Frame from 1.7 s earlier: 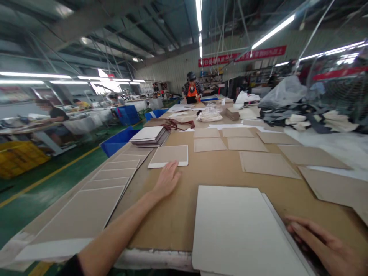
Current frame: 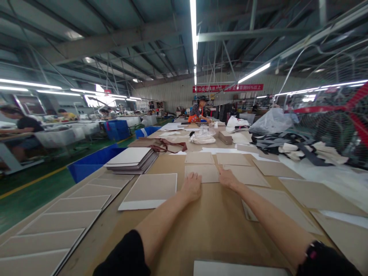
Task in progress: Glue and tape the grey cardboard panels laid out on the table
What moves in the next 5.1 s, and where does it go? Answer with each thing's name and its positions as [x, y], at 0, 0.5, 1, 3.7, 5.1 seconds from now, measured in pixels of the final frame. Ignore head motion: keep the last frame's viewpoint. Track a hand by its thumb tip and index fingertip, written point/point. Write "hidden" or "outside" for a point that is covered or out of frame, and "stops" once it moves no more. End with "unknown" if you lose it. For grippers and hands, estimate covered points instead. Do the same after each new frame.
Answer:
grey cardboard panel: [202, 173] [202, 173] [202, 173] outside outside
left hand: [198, 188]/[201, 177] [202, 182]/[200, 180] [213, 183]/[201, 179] outside outside

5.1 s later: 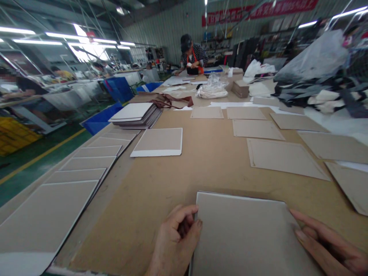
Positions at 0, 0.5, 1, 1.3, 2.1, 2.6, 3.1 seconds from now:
grey cardboard panel: [244, 239] [244, 240] [242, 240] [244, 240] [243, 245] [249, 252] [250, 247]
white backing board: [239, 196] [239, 196] [239, 196] [239, 196] [239, 196] [239, 196] outside

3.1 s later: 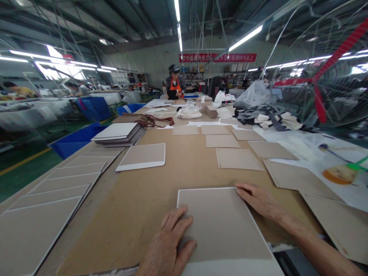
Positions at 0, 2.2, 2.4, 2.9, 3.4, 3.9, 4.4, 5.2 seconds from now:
grey cardboard panel: [219, 224] [137, 163] stops
grey cardboard panel: [185, 130] [185, 130] [185, 130] [182, 131] [183, 134] [184, 148] [189, 158] [185, 150]
white backing board: [231, 268] [133, 177] stops
left hand: [188, 241]/[193, 222] [171, 171]/[173, 166] [178, 170]/[181, 169] [186, 181]/[187, 178] [186, 177]/[188, 178] [174, 174]/[175, 162] [179, 177]/[172, 165] [176, 181]/[171, 163]

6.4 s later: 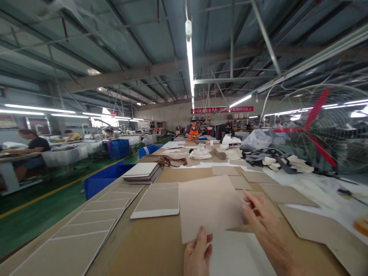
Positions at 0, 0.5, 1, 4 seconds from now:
grey cardboard panel: [210, 207] [229, 219] [250, 241] [227, 239]
left hand: [204, 225]/[203, 236] [222, 245]/[219, 256] [200, 236]/[196, 224] [200, 250]/[196, 236]
right hand: [244, 207]/[239, 194] [260, 205]/[256, 198] [282, 224]/[278, 219] [262, 255]/[257, 248]

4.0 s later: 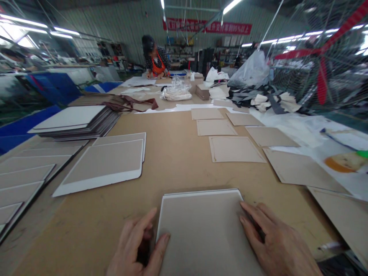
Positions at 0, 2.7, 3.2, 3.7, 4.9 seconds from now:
grey cardboard panel: [206, 236] [197, 141] [174, 143] [165, 175] [122, 173]
white backing board: [201, 194] [157, 192] [104, 187] [141, 249] [116, 194]
left hand: [164, 234]/[158, 214] outside/[169, 213] outside/[115, 238] outside/[53, 225] [60, 213]/[47, 214]

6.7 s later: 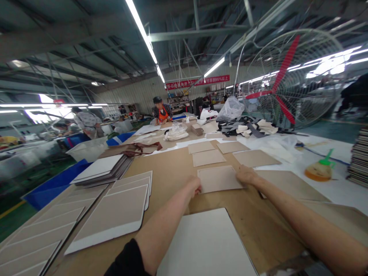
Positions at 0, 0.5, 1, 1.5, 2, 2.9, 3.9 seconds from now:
grey cardboard panel: [219, 179] [215, 176] [192, 156] [188, 185] [186, 196] outside [230, 275]
left hand: [203, 177]/[200, 179] [198, 180]/[195, 183] [185, 165]/[188, 167] [160, 209]/[160, 201] [158, 227]/[160, 214] [164, 272]/[166, 255] [166, 244]/[169, 235]
right hand: [238, 175]/[236, 172] [231, 175]/[231, 168] [219, 164]/[217, 170] [224, 192]/[218, 182] [228, 198]/[227, 191] [251, 250]/[248, 236] [238, 234]/[239, 223]

